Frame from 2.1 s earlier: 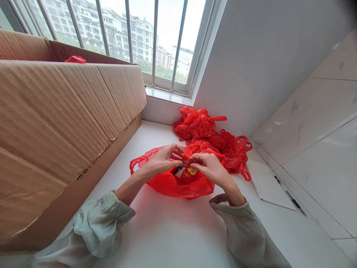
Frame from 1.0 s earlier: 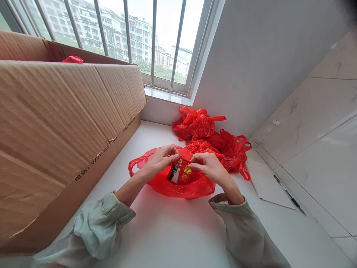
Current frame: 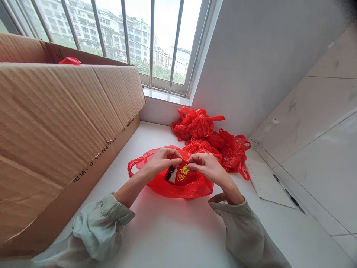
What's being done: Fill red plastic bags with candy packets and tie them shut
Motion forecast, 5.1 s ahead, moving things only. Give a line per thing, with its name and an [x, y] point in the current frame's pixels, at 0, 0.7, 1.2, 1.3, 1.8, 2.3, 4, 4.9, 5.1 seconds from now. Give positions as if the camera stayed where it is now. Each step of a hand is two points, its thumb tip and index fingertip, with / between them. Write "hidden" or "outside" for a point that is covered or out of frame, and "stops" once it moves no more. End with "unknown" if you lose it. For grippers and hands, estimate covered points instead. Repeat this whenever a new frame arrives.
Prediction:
red candy packet with wedding couple print: [180, 173] [180, 173] [180, 175] [180, 175] [183, 162] [181, 161] [187, 164] [190, 165] [191, 165]
left hand: [185, 161]/[184, 163] [185, 163]/[185, 167] [182, 163]/[185, 165] [182, 162]/[185, 164] [188, 172]/[185, 171] [186, 171]/[181, 171] [177, 171]/[180, 173] [179, 172]/[184, 169] [181, 169]/[182, 170]
right hand: [188, 166]/[190, 171] [187, 166]/[185, 169] [186, 166]/[186, 169] [186, 166]/[186, 170] [191, 158]/[191, 161] [188, 164]/[187, 162] [193, 159]/[192, 161] [196, 158]/[198, 161] [195, 158]/[197, 162]

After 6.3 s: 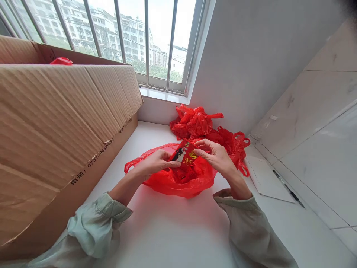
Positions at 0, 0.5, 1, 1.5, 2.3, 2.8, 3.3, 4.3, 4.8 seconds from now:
red candy packet with wedding couple print: [185, 153] [186, 152] [186, 148] [180, 160] [176, 169] [176, 164] [167, 167] [161, 175] [157, 180]
red candy packet with wedding couple print: hidden hidden hidden hidden hidden hidden hidden [181, 172] [181, 157]
left hand: [185, 164]/[177, 169] [185, 168]/[188, 158] [183, 155]/[183, 149] [184, 159]/[182, 153] [186, 163]/[183, 162] [183, 155]/[180, 159] [169, 156]/[173, 161] [159, 182]/[165, 178] [177, 151]/[177, 160]
right hand: [194, 150]/[193, 148] [187, 167]/[185, 161] [194, 156]/[188, 147] [190, 165]/[186, 164] [185, 163]/[187, 166] [188, 160]/[189, 164] [189, 166]/[186, 169] [191, 173]/[187, 172] [188, 159]/[190, 164]

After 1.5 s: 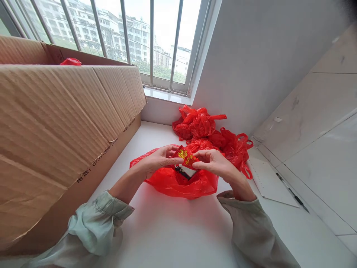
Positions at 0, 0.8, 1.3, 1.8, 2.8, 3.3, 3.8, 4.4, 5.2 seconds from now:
red candy packet with wedding couple print: [185, 161] [182, 169] [182, 165] [171, 167] [165, 175] [162, 180] stops
red candy packet with wedding couple print: hidden hidden hidden hidden [185, 172] [186, 158] [184, 156] [185, 153] [192, 170]
left hand: [187, 159]/[186, 153] [190, 164]/[186, 162] [187, 156]/[183, 160] [173, 156]/[176, 162] [162, 182]/[167, 178] [180, 151]/[180, 161] [186, 160]/[182, 152] [188, 168]/[188, 157] [178, 162]/[183, 160]
right hand: [193, 166]/[189, 164] [188, 163]/[190, 167] [191, 161]/[192, 165] [192, 167]/[189, 169] [193, 174]/[189, 173] [191, 160]/[193, 164] [199, 160]/[193, 155] [195, 152]/[194, 153] [196, 159]/[192, 164]

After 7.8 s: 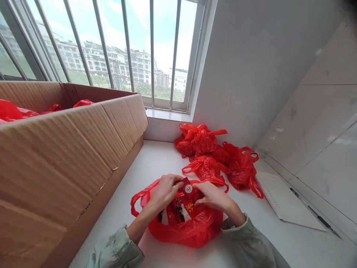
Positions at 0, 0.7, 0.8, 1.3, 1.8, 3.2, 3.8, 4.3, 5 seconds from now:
red plastic bag: [184, 222] [184, 222] [184, 222] [184, 222] [184, 222] [191, 222] [204, 244] [216, 232] [208, 233]
small gold-wrapped candy: hidden [195, 189] [196, 188] [196, 195] [190, 198] hidden hidden hidden hidden
small dark red patterned candy box: [188, 188] [190, 207] [190, 207] [190, 207] [190, 207] [190, 207] [190, 207] [202, 215] [217, 225]
left hand: [183, 184]/[181, 192] [192, 191]/[183, 199] [194, 193]/[186, 201] [190, 198]/[182, 204] [186, 200]/[177, 205] unknown
right hand: [197, 206]/[190, 198] [205, 184]/[199, 186] [205, 183]/[199, 185] [206, 195]/[198, 194] [200, 186]/[200, 192] [231, 201]/[222, 194] [253, 218]/[227, 188] [253, 205]/[233, 191] [249, 199]/[229, 201]

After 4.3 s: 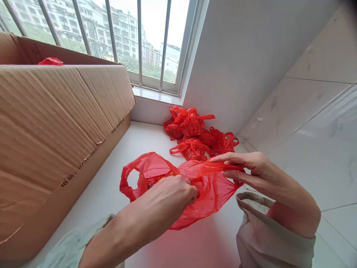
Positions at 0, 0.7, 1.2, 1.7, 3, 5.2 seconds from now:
red plastic bag: [192, 195] [186, 197] [182, 199] [181, 200] [181, 196] [185, 180]
small dark red patterned candy box: [183, 185] [194, 193] [189, 176] [188, 182] [182, 189] hidden
left hand: [181, 194]/[180, 208] [192, 193]/[190, 200] [190, 182]/[190, 177] [197, 180]/[194, 184] [185, 198]/[175, 193] [147, 125]/[139, 108]
right hand: [223, 172]/[210, 163] [221, 169]/[206, 172] [205, 177]/[196, 174] [196, 173]/[200, 187] [216, 167]/[209, 167] [248, 137]/[251, 133]

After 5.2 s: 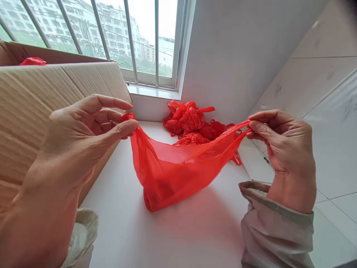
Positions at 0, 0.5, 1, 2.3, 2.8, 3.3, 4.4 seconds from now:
red plastic bag: [178, 175] [178, 169] [179, 169] [181, 199] [176, 188] [174, 191] [173, 192]
left hand: [135, 121]/[126, 104] [148, 139]/[143, 112] [141, 169]/[136, 137] unknown
right hand: [248, 125]/[250, 121] [245, 125]/[247, 122] [243, 138]/[242, 130] [195, 163]/[176, 157] [209, 136]/[212, 139] [204, 160]/[196, 161] [188, 166]/[189, 168]

